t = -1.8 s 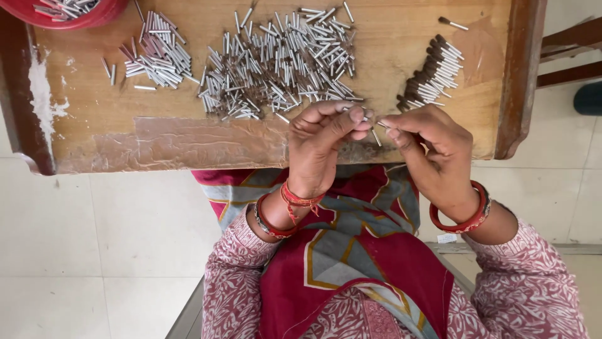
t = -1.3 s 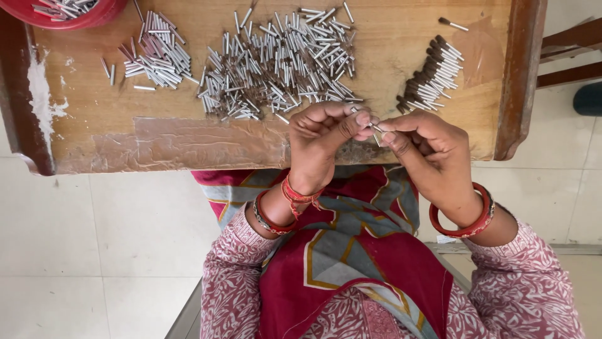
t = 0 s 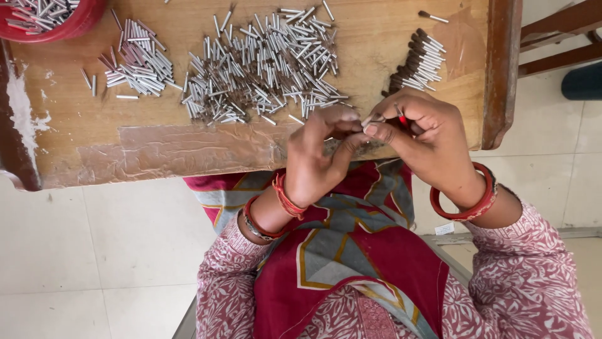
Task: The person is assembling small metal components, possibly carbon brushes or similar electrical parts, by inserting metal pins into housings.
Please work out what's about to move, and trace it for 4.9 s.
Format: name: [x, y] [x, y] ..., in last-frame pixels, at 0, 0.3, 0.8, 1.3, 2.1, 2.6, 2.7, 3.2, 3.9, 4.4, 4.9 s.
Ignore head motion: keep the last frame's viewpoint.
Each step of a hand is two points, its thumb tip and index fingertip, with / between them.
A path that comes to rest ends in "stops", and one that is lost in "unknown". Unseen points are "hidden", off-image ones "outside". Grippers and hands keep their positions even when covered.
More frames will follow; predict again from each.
red-handled tool with metal tip: [402, 118] [417, 120] [354, 79] hidden hidden [399, 113] [401, 112] [397, 116] [362, 87] [385, 128] [406, 135]
silver ferrule with brown bristles: [365, 125] [384, 117] hidden hidden hidden hidden hidden hidden hidden hidden hidden
silver ferrule with brown bristles: hidden hidden [326, 99] [367, 127] [358, 121] [359, 122] [362, 123] [362, 124] hidden hidden hidden
silver ferrule with brown bristles: hidden hidden hidden hidden hidden hidden hidden hidden [338, 100] [365, 117] [357, 114]
left hand: [359, 134]/[348, 115] [361, 168]/[372, 156] [324, 107]/[312, 98] [361, 134]/[361, 125] [342, 124]/[340, 114] [356, 135]/[356, 125] [358, 137]/[357, 128] [361, 136]/[346, 124] [335, 111]/[327, 99] [354, 123]/[358, 111] [338, 115]/[336, 102]
right hand: [373, 129]/[381, 127] [396, 130]/[412, 125] [344, 93]/[348, 78] [377, 78]/[344, 67] [374, 133]/[371, 123] [368, 124]/[372, 118] [369, 123]/[376, 120] [370, 128]/[378, 124] [358, 102]/[357, 87] [386, 77]/[358, 70] [373, 121]/[366, 113]

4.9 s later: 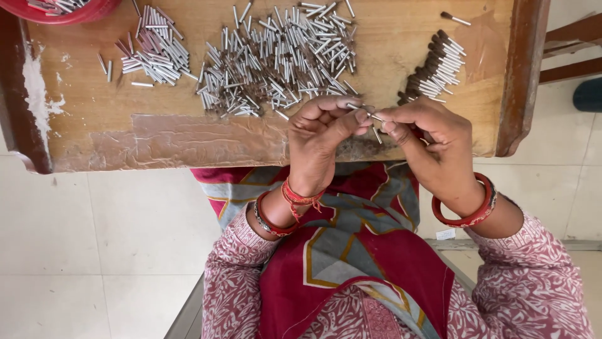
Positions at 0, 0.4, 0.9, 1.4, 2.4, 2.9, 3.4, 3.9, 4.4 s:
red-handled tool with metal tip: [423, 140] [424, 130] [425, 116] [419, 120] [387, 100] hidden hidden hidden hidden
silver ferrule with brown bristles: [374, 116] [374, 124] [382, 124] [387, 128] hidden hidden hidden hidden hidden
silver ferrule with brown bristles: hidden hidden hidden hidden [360, 95] [372, 116] [377, 118] [369, 116] [370, 123]
left hand: [355, 117]/[354, 103] [346, 108]/[341, 94] [378, 136]/[376, 126] [382, 145]/[376, 133] [355, 96]/[352, 84] [360, 120]/[362, 111] [357, 118]/[356, 106] [347, 107]/[349, 97] [352, 118]/[352, 107]
right hand: [390, 125]/[384, 116] [388, 134]/[384, 126] [390, 124]/[398, 122] [392, 132]/[400, 131] [366, 105]/[380, 92] [399, 90]/[388, 83] [391, 128]/[386, 118] [383, 128]/[382, 117] [381, 130]/[381, 123]

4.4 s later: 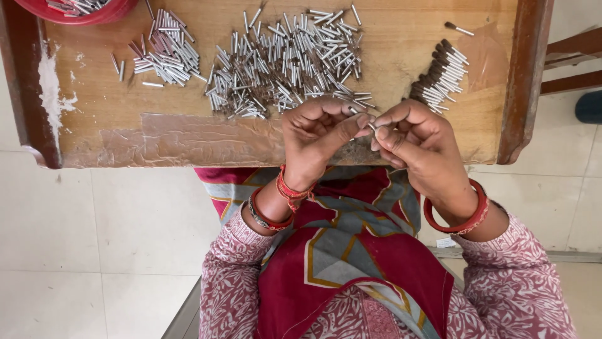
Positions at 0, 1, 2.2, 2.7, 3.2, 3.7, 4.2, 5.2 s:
red-handled tool with metal tip: hidden hidden [421, 122] [435, 105] [392, 111] [414, 121] [418, 123] [425, 127]
silver ferrule with brown bristles: [373, 126] [374, 133] [384, 126] [408, 104] hidden hidden hidden hidden
silver ferrule with brown bristles: hidden hidden hidden hidden [359, 118] [394, 136] [385, 129] [383, 132]
left hand: [355, 121]/[355, 110] [361, 128]/[354, 121] [377, 141]/[374, 117] [379, 188]/[384, 175] [350, 118]/[345, 112] [378, 138]/[381, 129] [364, 125]/[362, 114] [378, 142]/[377, 132]
right hand: [383, 133]/[383, 127] [381, 140]/[386, 132] [389, 132]/[398, 125] [415, 114]/[427, 100] [373, 112]/[384, 98] [430, 94]/[394, 85] [398, 135]/[395, 129] [389, 134]/[394, 128]

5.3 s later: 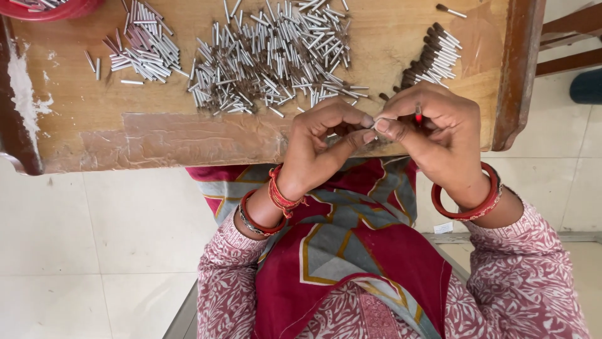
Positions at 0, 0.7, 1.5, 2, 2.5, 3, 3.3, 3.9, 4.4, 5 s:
red-handled tool with metal tip: [419, 118] [431, 107] [423, 115] hidden hidden hidden hidden [418, 118] [453, 82] [506, 120]
silver ferrule with brown bristles: [373, 125] [395, 109] hidden hidden hidden hidden hidden hidden hidden hidden
silver ferrule with brown bristles: hidden hidden [374, 116] [361, 125] [369, 127] [375, 134] [386, 127] [378, 122] [417, 86] hidden
left hand: [370, 136]/[369, 125] [363, 166]/[376, 157] [365, 124]/[369, 108] [348, 126]/[347, 115] [350, 124]/[349, 114] [357, 141]/[356, 129] [351, 123]/[350, 108] [372, 138]/[370, 119] [350, 145]/[364, 135] [364, 139]/[366, 132]
right hand: [381, 125]/[386, 121] [406, 114]/[432, 115] [382, 120]/[391, 113] [390, 113]/[378, 95] [383, 135]/[379, 125] [383, 143]/[385, 135] [388, 134]/[386, 121] [383, 127]/[389, 118] [425, 89]/[440, 78] [418, 149]/[427, 132]

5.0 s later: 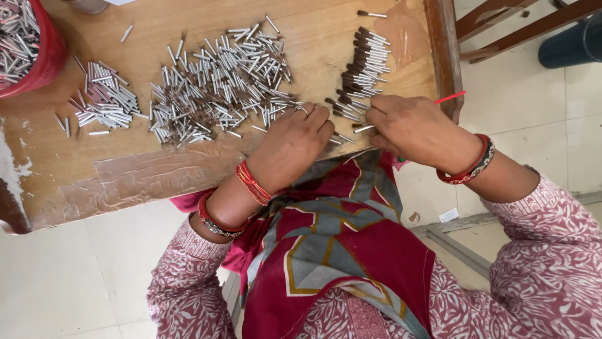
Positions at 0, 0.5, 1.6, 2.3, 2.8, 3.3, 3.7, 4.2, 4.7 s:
red-handled tool with metal tip: [446, 99] [441, 112] [437, 10] [418, 72] [344, 86] [316, 97] [335, 113] [337, 124] hidden
bunch of aligned brush tips: [364, 72] [364, 72] [357, 24] [341, 43] stops
silver ferrule with brown bristles: hidden hidden hidden hidden hidden hidden [302, 138] [298, 124] [302, 129]
left hand: [320, 142]/[320, 135] [322, 91]/[327, 74] [338, 61]/[345, 55] [302, 144]/[307, 142] [218, 203]/[218, 204] [261, 184]/[255, 173] [298, 129]/[302, 122] [293, 133]/[293, 116] [293, 135]/[293, 126]
right hand: [375, 142]/[379, 125] [365, 128]/[364, 119] [364, 8]/[357, 2] [347, 90]/[343, 78] [333, 90]/[327, 79] [304, 105]/[306, 93] [309, 105]/[308, 96] [304, 130]/[312, 122] [316, 111]/[302, 98]

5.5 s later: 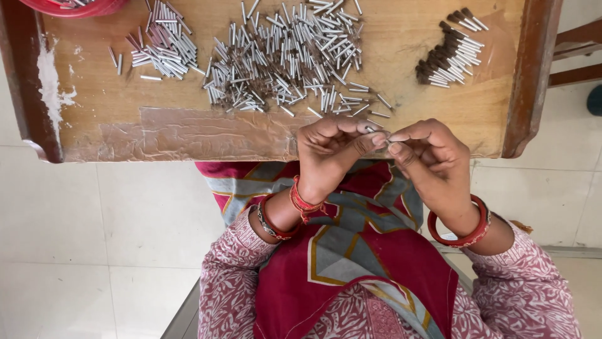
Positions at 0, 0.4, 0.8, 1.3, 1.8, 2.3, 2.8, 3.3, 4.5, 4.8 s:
silver ferrule with brown bristles: [387, 138] [383, 139] [388, 144] [390, 118] [386, 140] [410, 116] hidden hidden hidden hidden
silver ferrule with brown bristles: hidden hidden hidden hidden hidden hidden [379, 119] [369, 124] [386, 136] [388, 129]
left hand: [371, 138]/[368, 129] [366, 129]/[363, 120] [373, 144]/[371, 134] [366, 135]/[369, 121] [380, 153]/[382, 142] [366, 172]/[388, 156] [371, 127]/[365, 101] [365, 131]/[364, 121] [382, 149]/[383, 139] [383, 147]/[387, 131]
right hand: [396, 149]/[399, 138] [396, 149]/[397, 139] [395, 151]/[403, 143] [402, 133]/[402, 117] [395, 138]/[401, 134] [406, 129]/[413, 125] [389, 126]/[396, 117] [414, 129]/[405, 111] [394, 138]/[398, 131] [395, 132]/[398, 129]

